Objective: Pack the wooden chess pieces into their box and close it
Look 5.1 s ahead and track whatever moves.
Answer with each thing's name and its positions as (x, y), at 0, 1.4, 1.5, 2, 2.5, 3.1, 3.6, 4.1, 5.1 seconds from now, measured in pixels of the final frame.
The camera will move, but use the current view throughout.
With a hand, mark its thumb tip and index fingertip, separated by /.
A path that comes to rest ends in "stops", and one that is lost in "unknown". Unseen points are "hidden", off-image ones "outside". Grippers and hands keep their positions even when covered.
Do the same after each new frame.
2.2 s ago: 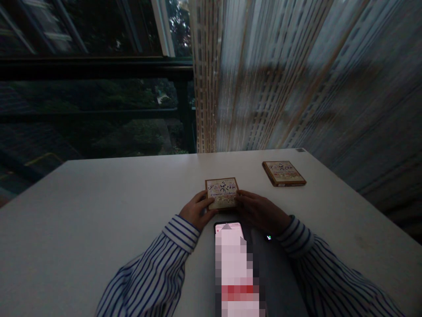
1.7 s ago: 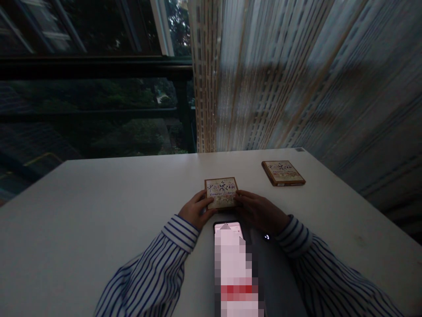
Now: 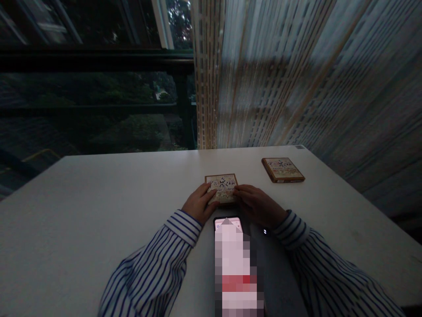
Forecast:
left hand: (217, 202)/(217, 191) (219, 193)/(217, 181) (219, 193)/(217, 181) (210, 189)/(208, 182) (210, 189)/(209, 183) (206, 183)/(206, 182) (204, 180)/(204, 182) (208, 183)/(205, 181) (216, 190)/(206, 181)
right hand: (238, 201)/(231, 196) (230, 190)/(227, 180) (230, 190)/(226, 180) (230, 190)/(227, 180) (234, 190)/(233, 185) stops

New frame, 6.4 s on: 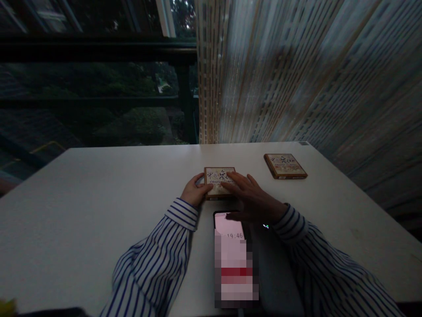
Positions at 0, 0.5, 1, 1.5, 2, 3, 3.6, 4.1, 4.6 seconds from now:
square Chinese chess box: (220, 182) (221, 179) (221, 177) (220, 179) (226, 184) (228, 178) (243, 180) (257, 182) (276, 186)
left hand: (214, 185)/(205, 174) (213, 183)/(203, 172) (213, 181)/(206, 172) (207, 176)/(209, 177) (211, 178)/(214, 179) (212, 172)/(216, 175) (224, 175)/(230, 177) (238, 180)/(238, 178) (256, 183)/(253, 181)
right hand: (231, 216)/(222, 183) (237, 180)/(237, 174) (238, 181)/(235, 175) (236, 182)/(234, 175) (241, 174)/(238, 172) (247, 176)/(244, 169) (263, 178)/(258, 170) (279, 180)/(275, 173) (298, 184)/(292, 176)

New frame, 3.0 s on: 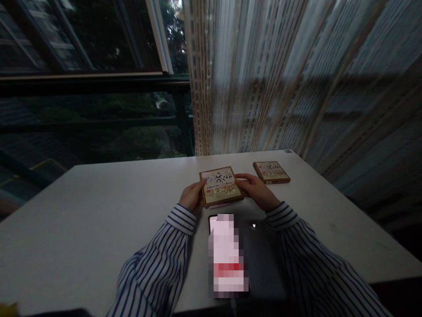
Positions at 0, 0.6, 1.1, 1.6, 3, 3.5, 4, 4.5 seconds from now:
square Chinese chess box: (220, 185) (232, 185) (244, 186) (259, 189) (289, 197) stops
left hand: (206, 180)/(210, 182) (216, 182)/(221, 183) (227, 185)/(228, 184) (243, 187)/(241, 186) (273, 195)/(274, 194) (275, 197)/(275, 198) (275, 198)/(274, 199) (273, 198)/(271, 202)
right hand: (235, 181)/(233, 177) (248, 183)/(245, 176) (262, 183)/(258, 178) (277, 186)/(272, 180) (306, 194)/(302, 191) (307, 197)/(303, 194) (305, 198)/(302, 196) (303, 198)/(301, 196)

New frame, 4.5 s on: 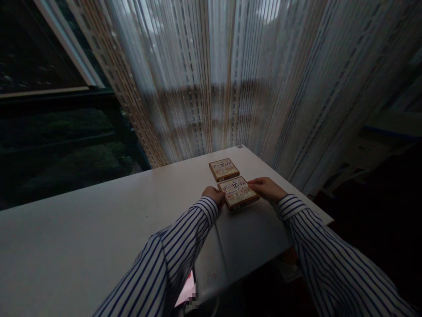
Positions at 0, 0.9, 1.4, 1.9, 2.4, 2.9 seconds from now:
left hand: (225, 193)/(224, 198) (238, 209)/(231, 198) (237, 212)/(232, 196) (235, 208)/(231, 195) stops
right hand: (248, 187)/(246, 186) (248, 186)/(246, 184) (245, 202)/(243, 187) stops

